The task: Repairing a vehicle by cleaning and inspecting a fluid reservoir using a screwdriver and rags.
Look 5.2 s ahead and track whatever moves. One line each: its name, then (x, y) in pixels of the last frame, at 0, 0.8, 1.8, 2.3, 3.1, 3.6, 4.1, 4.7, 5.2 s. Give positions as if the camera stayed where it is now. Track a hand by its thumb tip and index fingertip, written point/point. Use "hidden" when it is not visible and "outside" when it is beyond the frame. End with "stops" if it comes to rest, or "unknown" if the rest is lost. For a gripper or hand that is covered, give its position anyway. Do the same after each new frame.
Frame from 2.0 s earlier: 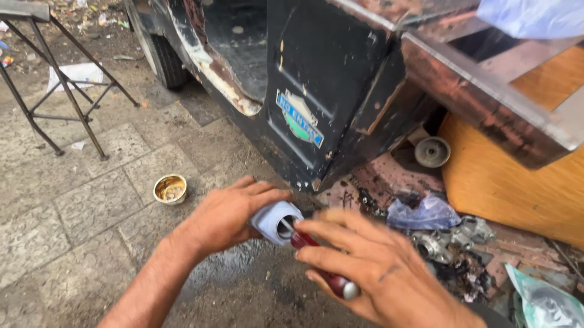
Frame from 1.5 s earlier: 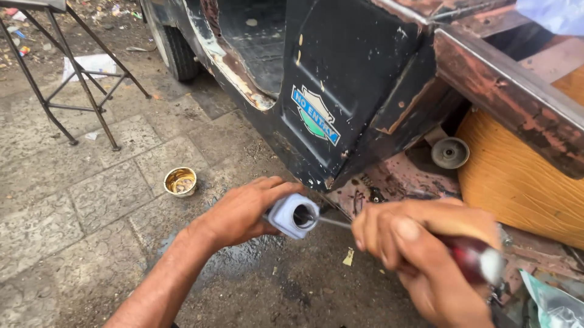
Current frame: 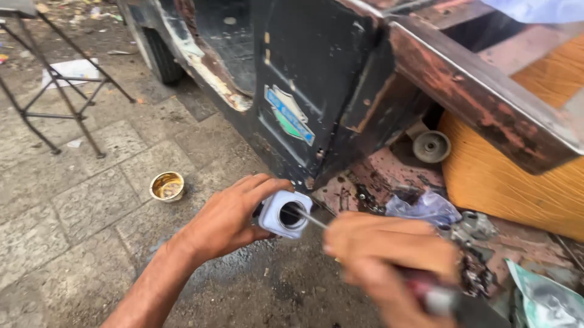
translucent white fluid reservoir: (282, 213) (289, 227) (298, 220) (306, 218) (295, 215) (312, 216) (285, 206) (232, 165) (194, 166)
red-handled screwdriver: (351, 242) (343, 233) (392, 221) (358, 264) (383, 215) (369, 250) (394, 236) (273, 191) (229, 186)
left hand: (278, 241)/(292, 187) (286, 248)/(302, 195) (293, 242)/(305, 190) (300, 244)/(308, 185) (289, 240)/(293, 185) (302, 245)/(308, 191) (289, 230)/(279, 180) (212, 183)/(173, 146) (162, 154)/(188, 154)
right hand: (352, 260)/(355, 276) (334, 211)/(335, 248) (430, 201)/(412, 234) (367, 287)/(356, 292) (388, 224)/(386, 235) (394, 259)/(373, 272) (435, 261)/(405, 264) (231, 191)/(228, 144) (173, 216)/(165, 154)

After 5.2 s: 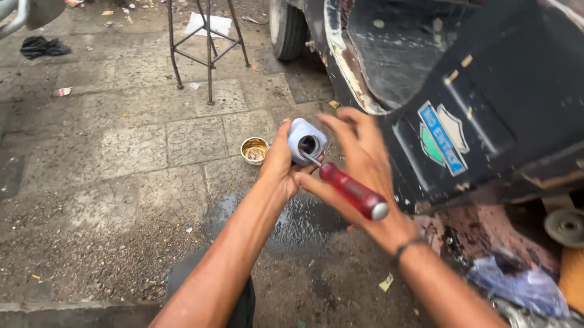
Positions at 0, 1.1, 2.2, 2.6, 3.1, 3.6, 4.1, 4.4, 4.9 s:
translucent white fluid reservoir: (306, 140) (287, 135) (274, 129) (282, 129) (286, 140) (283, 124) (274, 120) (283, 128) (290, 145)
red-handled screwdriver: (328, 171) (312, 153) (344, 170) (310, 152) (347, 145) (388, 166) (393, 177) (352, 153) (323, 159)
left hand: (287, 118)/(305, 127) (270, 120)/(293, 128) (257, 119)/(284, 121) (262, 120)/(268, 117) (267, 126)/(287, 134) (265, 117)/(289, 126) (258, 106)/(281, 122) (270, 105)/(286, 122) (281, 119)/(287, 133)
right hand: (301, 178)/(323, 122) (327, 170)/(326, 163) (357, 196)/(355, 160) (312, 176)/(316, 159) (369, 151)/(357, 147) (417, 201)/(401, 160) (414, 218)/(404, 171) (375, 195)/(359, 151) (337, 176)/(333, 155)

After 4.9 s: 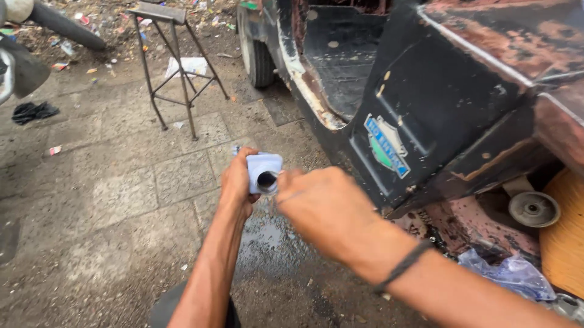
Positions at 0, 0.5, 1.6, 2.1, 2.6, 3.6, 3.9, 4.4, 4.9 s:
translucent white fluid reservoir: (263, 171) (242, 156) (250, 166) (247, 152) (254, 155) (228, 154) (231, 146) (252, 149) (206, 157)
red-handled screwdriver: (283, 182) (321, 187) (309, 199) (292, 192) (302, 195) (305, 224) (319, 214) (272, 184) (281, 232)
left hand: (249, 149)/(258, 160) (224, 141)/(238, 154) (233, 146)/(247, 153) (226, 134)/(246, 145) (236, 137)/(248, 144) (203, 140)/(222, 147) (202, 134)/(227, 136) (225, 135)/(240, 134) (183, 149)/(206, 142)
right hand: (298, 196)/(293, 177) (348, 217)/(324, 183) (354, 243)/(317, 194) (339, 244)/(318, 197) (330, 228)/(301, 184) (334, 267)/(313, 217) (367, 284)/(336, 209) (303, 219)/(278, 176) (326, 282)/(294, 221)

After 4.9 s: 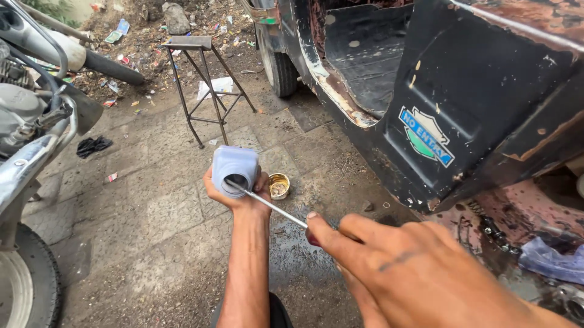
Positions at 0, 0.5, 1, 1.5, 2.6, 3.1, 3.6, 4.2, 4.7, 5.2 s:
translucent white fluid reservoir: (235, 169) (237, 161) (237, 165) (237, 161) (257, 161) (256, 162) (248, 164) (252, 163) (255, 159) (251, 163)
red-handled screwdriver: (313, 231) (307, 213) (290, 223) (315, 226) (299, 196) (288, 197) (288, 203) (281, 198) (286, 191) (288, 212)
left hand: (213, 164)/(234, 155) (212, 157)/(233, 149) (214, 163)/(236, 153) (214, 157)/(244, 141) (227, 155)/(248, 145) (226, 161)/(243, 146) (223, 160)/(243, 155) (225, 158)/(243, 154) (221, 160)/(237, 149) (221, 161)/(237, 153)
right hand: (362, 278)/(325, 221) (354, 267)/(317, 201) (326, 269)/(298, 226) (371, 277)/(336, 219) (351, 261)/(313, 190) (320, 250)/(300, 195) (326, 258)/(301, 202) (306, 254)/(294, 205) (312, 243)/(297, 195) (325, 250)/(307, 208)

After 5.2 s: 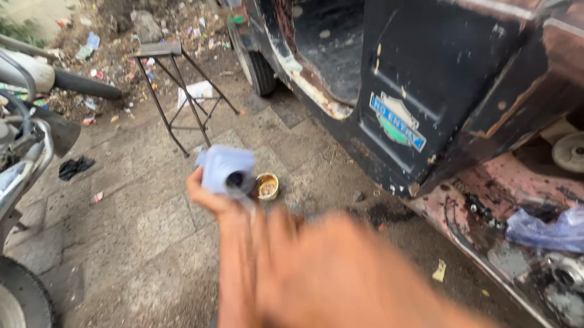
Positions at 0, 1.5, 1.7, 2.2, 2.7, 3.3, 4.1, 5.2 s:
translucent white fluid reservoir: (227, 170) (222, 167) (231, 163) (203, 176) (202, 174) (199, 172) (198, 172) (225, 170)
red-handled screwdriver: (258, 216) (252, 203) (252, 194) (274, 230) (283, 240) (263, 251) (276, 263) (278, 212)
left hand: (196, 172)/(211, 162) (189, 165)/(205, 149) (197, 161)/(214, 150) (182, 173)/(203, 162) (175, 173)/(198, 161) (176, 171)/(202, 146) (174, 177)/(200, 152) (191, 171)/(211, 150)
right hand: (300, 248)/(278, 209) (268, 250)/(276, 206) (281, 240)/(261, 183) (333, 286)/(285, 218) (330, 290)/(301, 231) (286, 297)/(266, 250) (313, 303)/(287, 263) (352, 257)/(290, 200)

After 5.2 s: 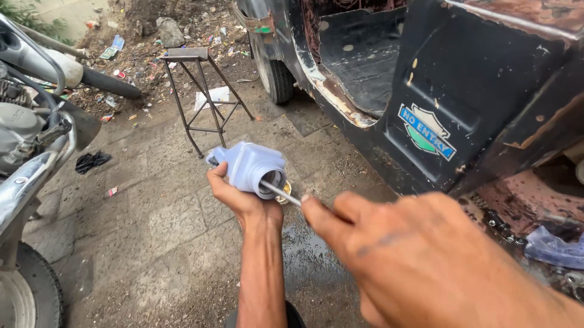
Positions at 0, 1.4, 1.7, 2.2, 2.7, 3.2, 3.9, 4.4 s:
translucent white fluid reservoir: (253, 168) (255, 168) (267, 162) (268, 160) (303, 164) (281, 159) (305, 164) (298, 169)
red-handled screwdriver: (308, 208) (321, 217) (341, 224) (407, 247) (352, 189) (387, 201) (359, 189) (369, 202)
left hand: (222, 166)/(240, 148) (231, 164)/(251, 152) (241, 157)/(265, 143) (242, 154)/(264, 145) (277, 146)/(291, 144) (256, 142)/(274, 142) (283, 140)/(290, 150) (274, 148)/(276, 160)
right hand: (381, 255)/(320, 197) (391, 272)/(330, 196) (377, 297)/(350, 215) (464, 294)/(417, 242) (380, 235)/(355, 180) (446, 248)/(391, 192) (389, 231)/(363, 181) (448, 269)/(381, 197)

